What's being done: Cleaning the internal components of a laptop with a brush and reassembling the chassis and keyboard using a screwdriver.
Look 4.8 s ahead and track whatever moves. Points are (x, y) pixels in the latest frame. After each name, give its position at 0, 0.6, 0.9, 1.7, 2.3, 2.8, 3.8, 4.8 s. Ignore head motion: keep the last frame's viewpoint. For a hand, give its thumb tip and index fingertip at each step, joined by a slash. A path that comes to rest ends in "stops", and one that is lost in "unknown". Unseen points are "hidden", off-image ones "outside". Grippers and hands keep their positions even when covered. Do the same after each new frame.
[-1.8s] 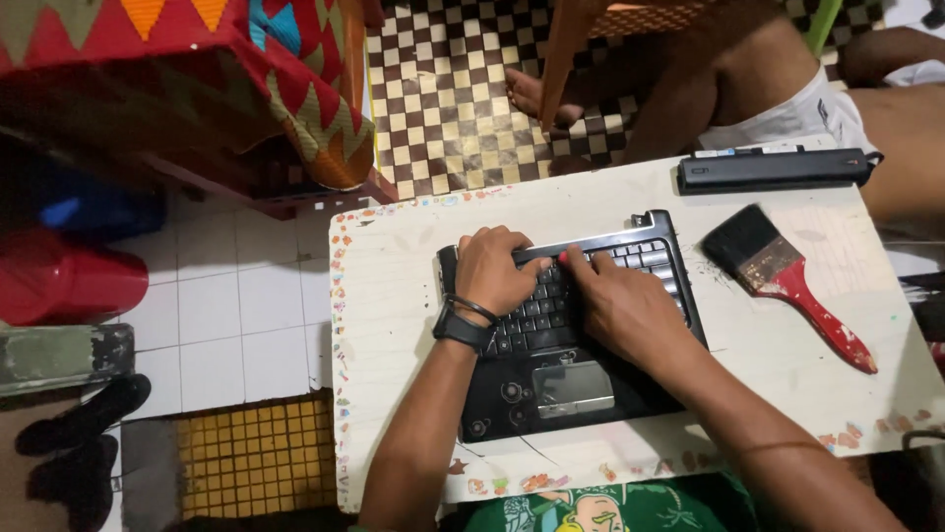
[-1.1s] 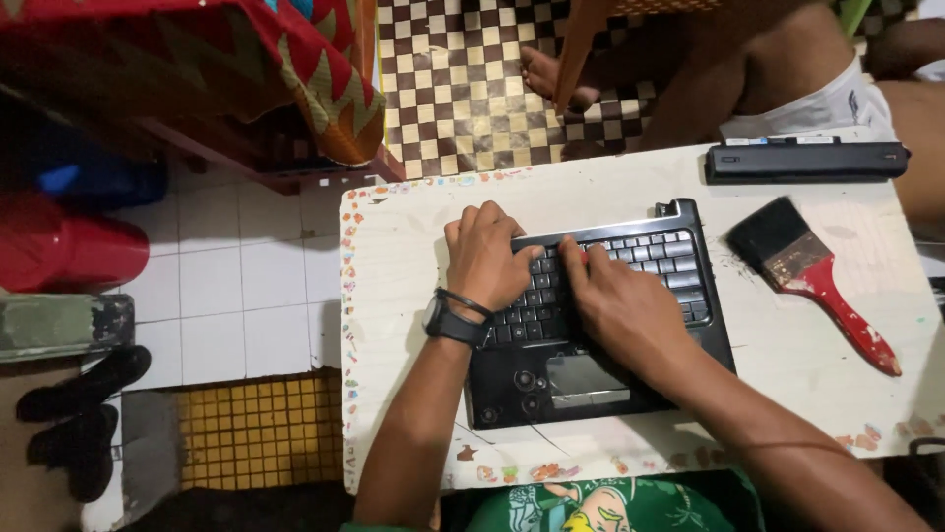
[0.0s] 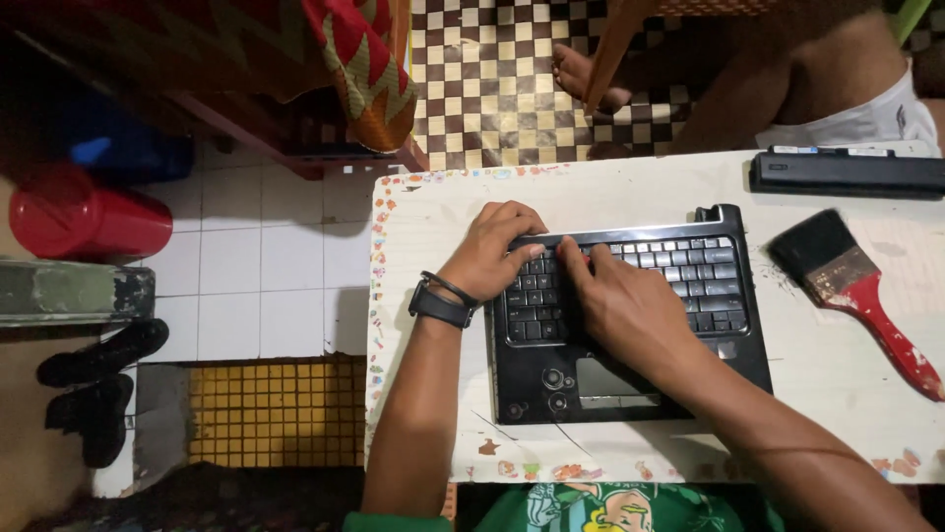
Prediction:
red and black screwdriver: hidden hidden (536, 262) (574, 277) (641, 266) (726, 241) (759, 232) (714, 227)
left hand: (542, 249)/(542, 234) (516, 248)/(537, 229) (512, 247)/(539, 232) (541, 262)/(545, 231) (542, 263)/(544, 234) (542, 261)/(544, 234) (562, 262)/(537, 240) (652, 321)/(656, 246)
right hand: (597, 288)/(571, 241) (563, 289)/(533, 247) (545, 287)/(524, 247) (586, 313)/(562, 258) (690, 315)/(650, 250) (746, 303)/(732, 236) (759, 266)/(735, 201) (695, 189)/(722, 231)

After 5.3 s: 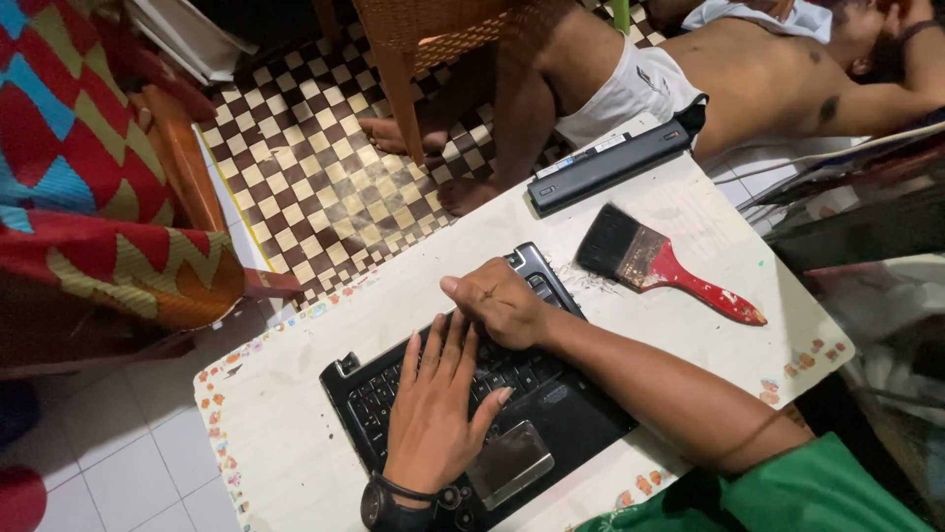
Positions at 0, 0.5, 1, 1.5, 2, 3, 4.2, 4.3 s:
red and black screwdriver: (490, 296) (484, 321) (498, 294) (511, 269) (528, 332) (579, 259) (587, 331) (549, 344)
left hand: (509, 388)/(475, 323) (509, 388)/(471, 324) (505, 390)/(474, 325) (504, 393)/(471, 327) (506, 396)/(473, 327) (508, 396)/(472, 328) (457, 377)/(458, 332) (424, 367)/(433, 329)
right hand: (446, 281)/(483, 321) (437, 317)/(453, 350) (469, 256)/(503, 298) (465, 262)/(503, 303) (479, 319)/(524, 372) (534, 246)/(565, 294) (535, 317)/(565, 371) (496, 333)/(533, 390)

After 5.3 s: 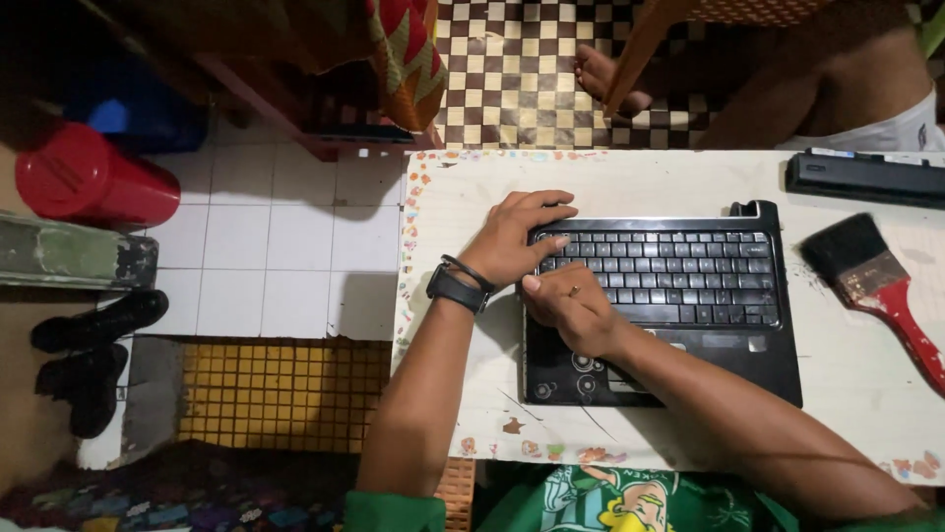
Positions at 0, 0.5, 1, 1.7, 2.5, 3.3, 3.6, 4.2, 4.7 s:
red and black screwdriver: (574, 294) (554, 257) (550, 209) (583, 302) (768, 309) (792, 299) (800, 300) (808, 301) hidden
left hand: (566, 242)/(575, 211) (542, 220)/(571, 190) (485, 168)/(536, 166) (496, 168)/(550, 171) (512, 173)/(552, 175) (646, 290)/(625, 224) (741, 403)/(686, 283) (749, 452)/(686, 317) (639, 412)/(620, 328)
right hand: (533, 276)/(553, 328) (521, 237)/(537, 289) (514, 192)/(533, 247) (530, 275)/(559, 326) (708, 269)/(707, 329) (747, 281)/(774, 282) (748, 283)/(778, 283) (752, 280)/(780, 293) (765, 290)/(795, 290)

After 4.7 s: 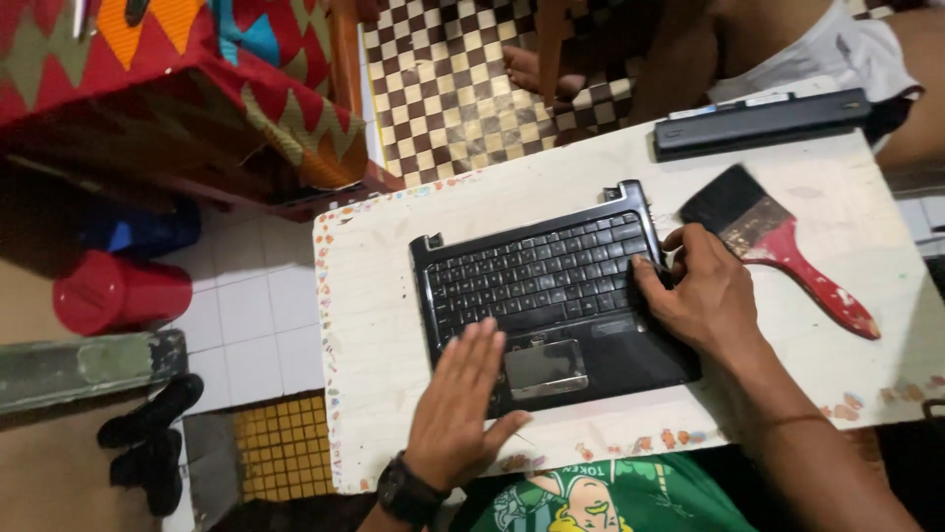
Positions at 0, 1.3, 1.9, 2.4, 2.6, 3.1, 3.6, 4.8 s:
red-handled paintbrush: (772, 239) (767, 236) (614, 364) (631, 302) (677, 276) (698, 292) (677, 344) (596, 251)
left hand: (527, 409)/(498, 334) (520, 421)/(428, 326) stops
right hand: (639, 261)/(671, 254) (780, 275)/(810, 265) (677, 427)/(639, 370) (682, 373)/(639, 321) (702, 322)/(718, 309) (725, 337)/(740, 338) (726, 412)/(710, 373) (649, 319)/(631, 273)

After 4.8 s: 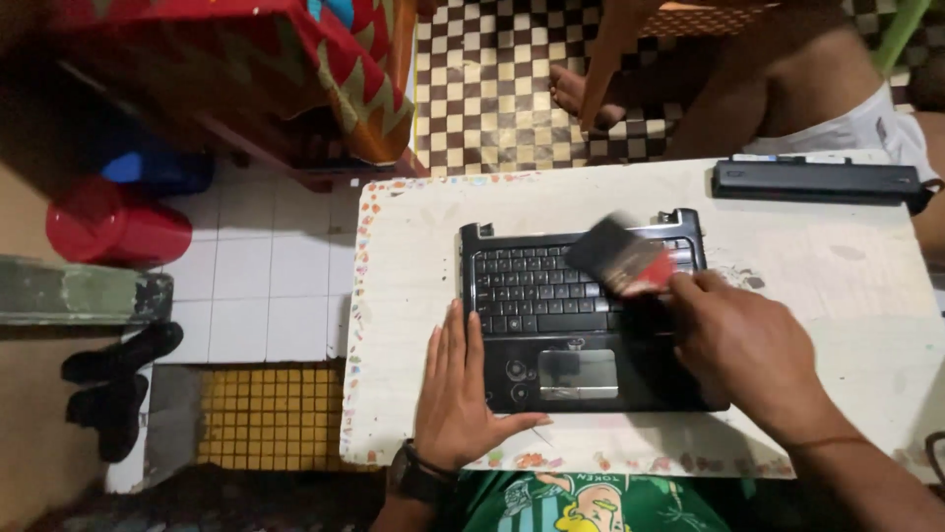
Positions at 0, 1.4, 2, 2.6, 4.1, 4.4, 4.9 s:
red-handled paintbrush: (647, 270) (521, 310) (605, 307) (713, 275) (817, 289) stops
left hand: (548, 422)/(471, 313) (547, 424)/(448, 314) (548, 423)/(451, 310) (549, 424)/(467, 314) (519, 352)/(465, 304) (480, 298)/(450, 293) (493, 314)/(465, 292)
right hand: (692, 344)/(682, 297) (560, 354)/(536, 324) (653, 339)/(632, 307) (745, 320)/(753, 289) (681, 329)/(716, 305) (664, 332)/(716, 301) (714, 264)/(699, 233)

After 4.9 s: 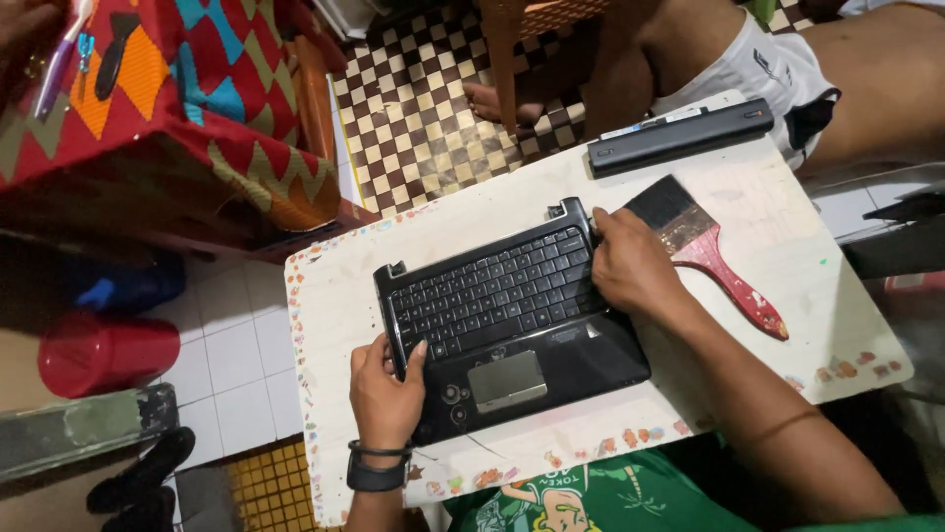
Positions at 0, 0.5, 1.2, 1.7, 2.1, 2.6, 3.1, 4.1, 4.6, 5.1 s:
black laptop base with keyboard: (508, 322) (508, 323) (504, 325) (497, 325) (491, 331) (490, 383) (503, 423) (512, 428) (374, 358) (296, 362)
red-handled paintbrush: (697, 245) (697, 245) (697, 245) (697, 245) (697, 245) (697, 245) (697, 245) (688, 238) (624, 267) (480, 403)
left hand: (421, 348)/(395, 333) (421, 349)/(393, 333) (419, 351)/(385, 334) (398, 346)/(376, 337) (378, 342)/(385, 329) (334, 431)/(364, 394) (333, 495)/(355, 448) (388, 484)/(378, 458) (357, 506)/(332, 451) (331, 427)/(339, 436)
right hand: (607, 242)/(591, 216) (596, 247)/(588, 227) (564, 235)/(585, 227) (570, 226)/(579, 205) (582, 226)/(582, 214) (654, 317)/(651, 292) (676, 379)/(671, 357) (709, 270)/(741, 271) (653, 309)/(658, 270) (556, 446)/(502, 389)

